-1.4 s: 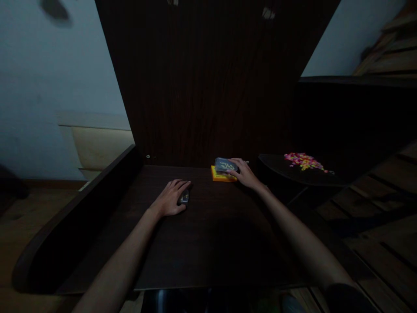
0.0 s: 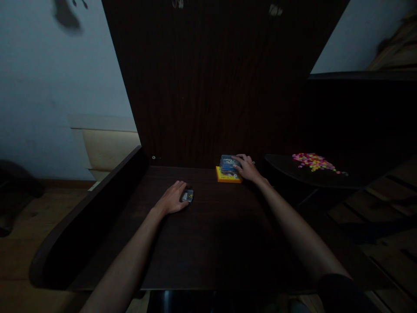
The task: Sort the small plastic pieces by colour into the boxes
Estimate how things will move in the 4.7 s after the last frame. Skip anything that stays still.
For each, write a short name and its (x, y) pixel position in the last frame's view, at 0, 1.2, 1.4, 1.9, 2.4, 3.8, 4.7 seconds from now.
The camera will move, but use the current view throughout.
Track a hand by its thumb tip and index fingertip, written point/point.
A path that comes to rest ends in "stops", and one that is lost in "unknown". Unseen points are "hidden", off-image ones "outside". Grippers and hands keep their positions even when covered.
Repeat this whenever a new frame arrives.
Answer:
small clear plastic box with label: (187, 196) (196, 194) (198, 196) (225, 164) (232, 157) stops
left hand: (187, 201)/(190, 190) (195, 201)/(195, 187) (198, 203)/(196, 187) (195, 200)/(193, 181) (195, 198)/(194, 182) (200, 207)/(203, 191) (200, 212)/(202, 195)
right hand: (234, 165)/(230, 158) (205, 199)/(199, 187) (201, 203)/(195, 193) (227, 169)/(224, 162) (235, 160)/(232, 156) (213, 212)/(209, 196) (213, 210)/(209, 196)

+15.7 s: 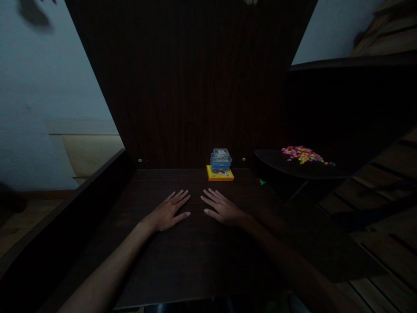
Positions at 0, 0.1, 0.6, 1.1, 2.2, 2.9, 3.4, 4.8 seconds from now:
right hand: (205, 212)/(200, 197) (205, 212)/(200, 197) (205, 212)/(200, 197) (205, 213)/(200, 197) (205, 212)/(200, 197) (205, 212)/(200, 197) (209, 200)/(203, 191) (219, 158)/(218, 151)

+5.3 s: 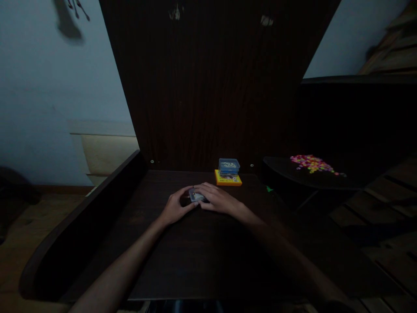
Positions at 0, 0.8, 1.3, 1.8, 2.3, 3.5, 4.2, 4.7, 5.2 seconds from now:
small clear plastic box with label: (197, 195) (190, 195) (200, 198) (168, 179) (164, 177) (148, 181) (144, 184) (139, 187) (139, 187)
bunch of small yellow plastic pieces: hidden hidden (199, 201) (169, 183) hidden (163, 190) stops
left hand: (198, 203)/(194, 186) (196, 200)/(193, 187) (196, 204)/(196, 188) (165, 187)/(163, 171) (156, 188)/(162, 172) (149, 188)/(145, 186) (144, 191)/(138, 196) unknown
right hand: (199, 204)/(192, 195) (198, 201)/(190, 190) (206, 182)/(206, 182) (208, 181)/(202, 190) (208, 182)/(202, 192) (207, 183)/(202, 193) (207, 183)/(202, 193) (207, 183)/(202, 193) (228, 167)/(226, 168)

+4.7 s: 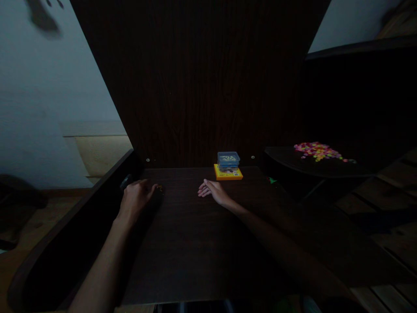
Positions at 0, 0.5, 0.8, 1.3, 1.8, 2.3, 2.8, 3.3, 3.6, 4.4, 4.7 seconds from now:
clear plastic box of pale pieces: (229, 158) (229, 158) (228, 159) (227, 158) (221, 159) (201, 200) (203, 203) (202, 205) (201, 203) (209, 204) (207, 202)
right hand: (204, 179)/(200, 190) (226, 161)/(224, 163) (231, 163)/(228, 152) (229, 162)/(224, 155) (225, 165)/(219, 157) (209, 205)/(200, 196) (208, 212)/(201, 197) (207, 215)/(201, 203) (206, 215)/(201, 203) (217, 198)/(210, 192) (216, 200)/(212, 189)

